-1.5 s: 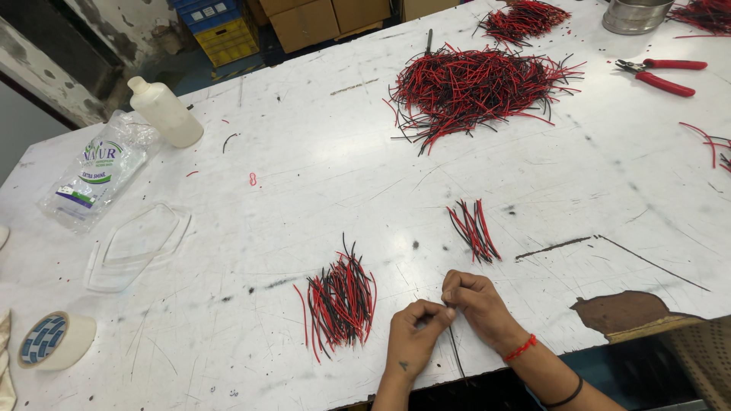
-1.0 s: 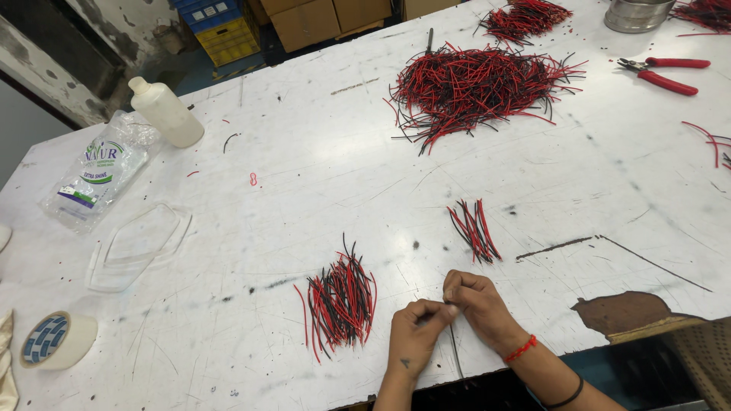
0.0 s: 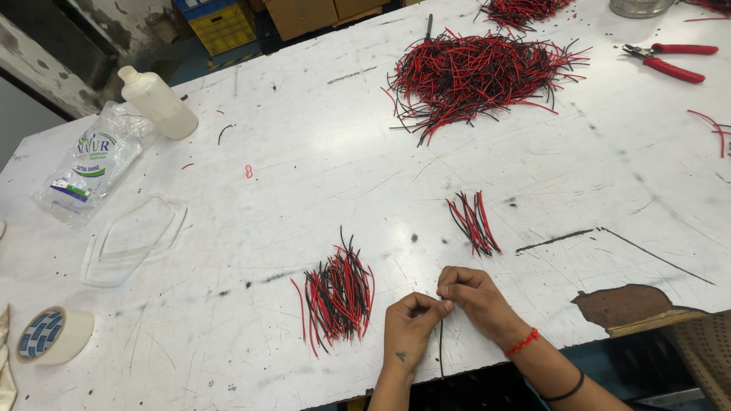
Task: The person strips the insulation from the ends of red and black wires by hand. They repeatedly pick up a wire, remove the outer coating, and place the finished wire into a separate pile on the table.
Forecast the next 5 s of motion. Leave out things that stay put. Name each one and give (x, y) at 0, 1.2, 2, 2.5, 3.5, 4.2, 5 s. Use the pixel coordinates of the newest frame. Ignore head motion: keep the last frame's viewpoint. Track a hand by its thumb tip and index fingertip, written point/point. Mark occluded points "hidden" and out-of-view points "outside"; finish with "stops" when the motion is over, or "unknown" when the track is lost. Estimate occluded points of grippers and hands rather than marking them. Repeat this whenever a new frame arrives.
black wire: (441, 336) (448, 278) (467, 213) hidden hidden hidden hidden
red wire: hidden hidden hidden hidden hidden (288, 307) (394, 289)
left hand: (449, 305)/(444, 312) (452, 246)/(446, 258) (462, 217)/(450, 222) (483, 236)/(470, 251) (343, 270)/(338, 273) (295, 295)/(303, 292) (376, 261)/(376, 261)
right hand: (446, 290)/(448, 297) (501, 273)/(491, 270) (505, 281)/(496, 285) (502, 282)/(493, 287) (491, 285)/(483, 287) (369, 282)/(367, 263) (405, 276)/(397, 281)

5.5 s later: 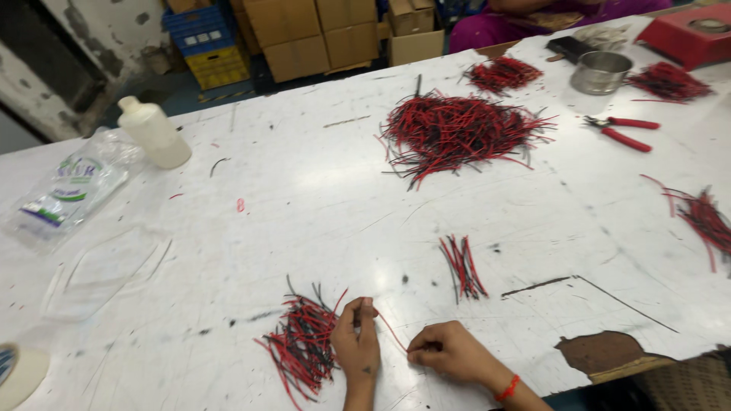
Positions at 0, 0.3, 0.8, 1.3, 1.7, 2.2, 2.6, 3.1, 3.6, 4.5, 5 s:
red wire: (391, 331) (389, 338) (379, 353) (380, 350) (403, 363) (405, 363) (397, 356) (411, 358) (417, 354) (412, 357) (419, 357)
left hand: (368, 300)/(370, 302) (368, 305)/(373, 312) (359, 306)/(367, 314) (365, 303)/(377, 313) (403, 316)/(408, 327) (412, 325)/(417, 328) (412, 324)/(415, 328) (422, 332)/(417, 334) (421, 332)/(416, 334) (425, 332)/(410, 340) (425, 327)/(415, 335)
right hand: (413, 358)/(413, 355) (410, 370)/(414, 366) (392, 390)/(394, 394) (400, 364)/(394, 364) (413, 318)/(403, 318) (419, 312)/(415, 317) (420, 315)/(415, 317) (421, 313)/(423, 318) (422, 311)/(425, 317) stops

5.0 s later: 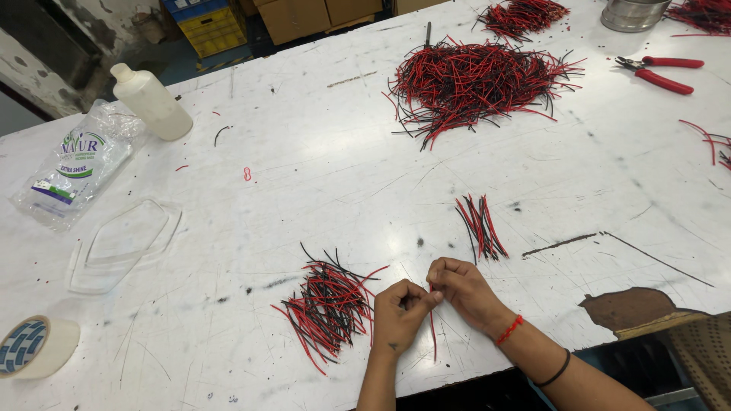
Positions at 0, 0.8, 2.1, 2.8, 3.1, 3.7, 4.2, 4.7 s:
red wire: (433, 323) (432, 327) (437, 324) (435, 323) (438, 325) (432, 315) (417, 298) (425, 304)
left hand: (439, 294)/(428, 302) (438, 292)/(433, 300) (445, 301)/(434, 304) (441, 298)/(433, 302) (442, 301)/(439, 299) (434, 291)/(428, 299) (409, 285)/(404, 280) (415, 283)/(418, 281)
right hand: (435, 274)/(435, 281) (436, 278)/(437, 283) (437, 277)/(437, 283) (436, 278)/(432, 282) (437, 278)/(438, 284) (440, 269)/(430, 272) (419, 300)/(413, 291) (428, 300)/(422, 292)

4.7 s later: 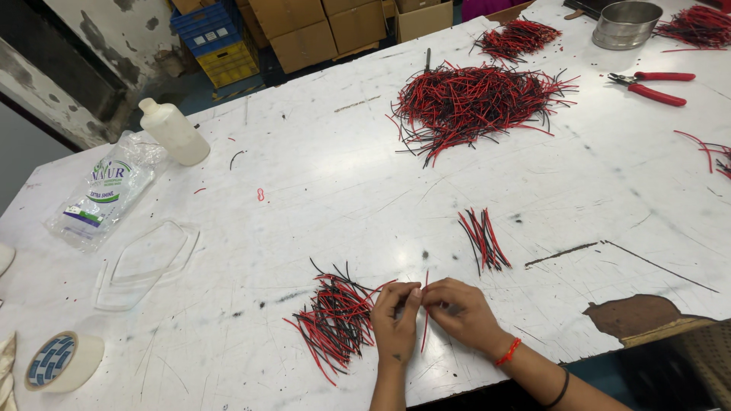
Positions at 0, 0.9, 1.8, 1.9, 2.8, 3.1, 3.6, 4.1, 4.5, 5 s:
red wire: (426, 312) (429, 325) (440, 347) (440, 349) (435, 351) (435, 353) (447, 359) (453, 361) (451, 351) (452, 350)
left hand: (415, 291)/(419, 289) (424, 296)/(429, 299) (443, 330)/(445, 329) (444, 330)/(445, 330) (438, 329)/(443, 332) (439, 329)/(448, 334) (451, 337)/(453, 341) (457, 329)/(456, 337) (455, 321)/(460, 328) (453, 319)/(458, 324)
right hand: (429, 307)/(423, 300) (441, 286)/(432, 281) (447, 316)/(446, 319) (448, 318)/(447, 319) (447, 313)/(440, 314) (445, 316)/(444, 319) (453, 319)/(455, 323) (455, 313)/(457, 317) (453, 306)/(457, 312) (452, 302)/(454, 309)

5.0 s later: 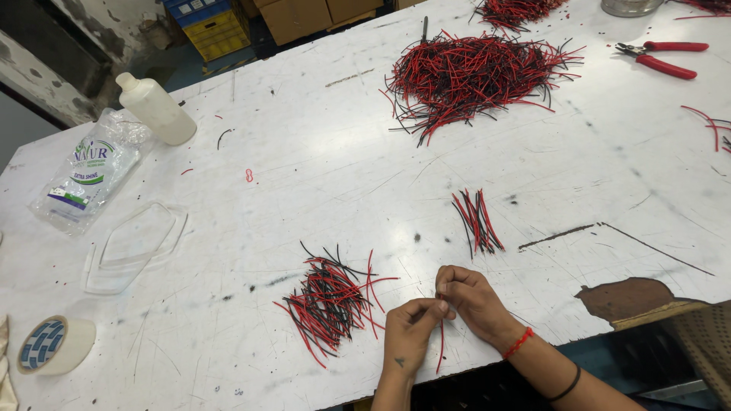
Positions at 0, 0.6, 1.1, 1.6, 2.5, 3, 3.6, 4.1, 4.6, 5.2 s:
red wire: (442, 335) (443, 337) (440, 334) (446, 332) (440, 322) (441, 319) (412, 325) (408, 317) (413, 322) (479, 219)
left hand: (444, 304)/(449, 308) (445, 305)/(447, 307) (442, 302)/(442, 306) (435, 302)/(444, 306) (437, 305)/(436, 307) (438, 302)/(433, 307) (395, 294)/(398, 301) (391, 292)/(393, 299) (395, 293)/(396, 295) (416, 304)/(417, 302)
right hand: (443, 287)/(445, 293) (444, 286)/(445, 293) (449, 278)/(439, 280) (439, 289)/(439, 294) (445, 286)/(447, 291) (443, 285)/(443, 287) (435, 295)/(429, 297) (427, 352)/(429, 350) (433, 354)/(437, 360) (488, 241)/(500, 247)

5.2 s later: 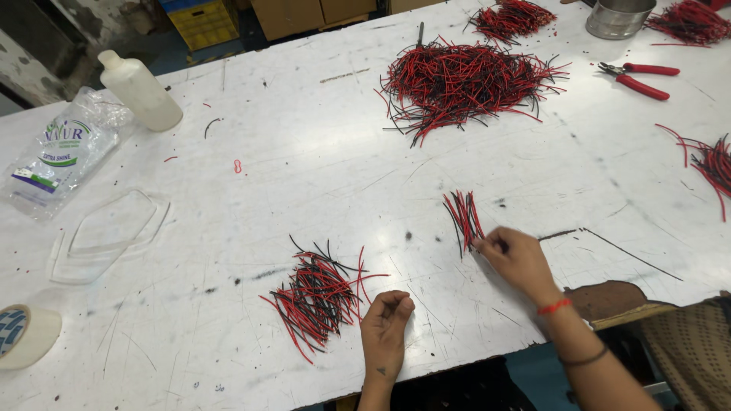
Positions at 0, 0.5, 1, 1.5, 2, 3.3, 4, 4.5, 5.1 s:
red wire: hidden hidden hidden (382, 277) (406, 273) (421, 282) (427, 292) stops
left hand: (408, 301)/(409, 299) (395, 293)/(394, 285) (372, 288)/(364, 283) (387, 271)/(383, 263) (407, 279)/(404, 268) (424, 277)/(419, 266) (429, 282)/(429, 281) stops
right hand: (479, 241)/(490, 248) (466, 299)/(479, 301) (459, 300)/(473, 301) (430, 298)/(433, 286) (412, 264)/(406, 260) (431, 253)/(423, 253) (442, 247)/(437, 253) (429, 263)/(419, 265) (433, 259)/(426, 265)

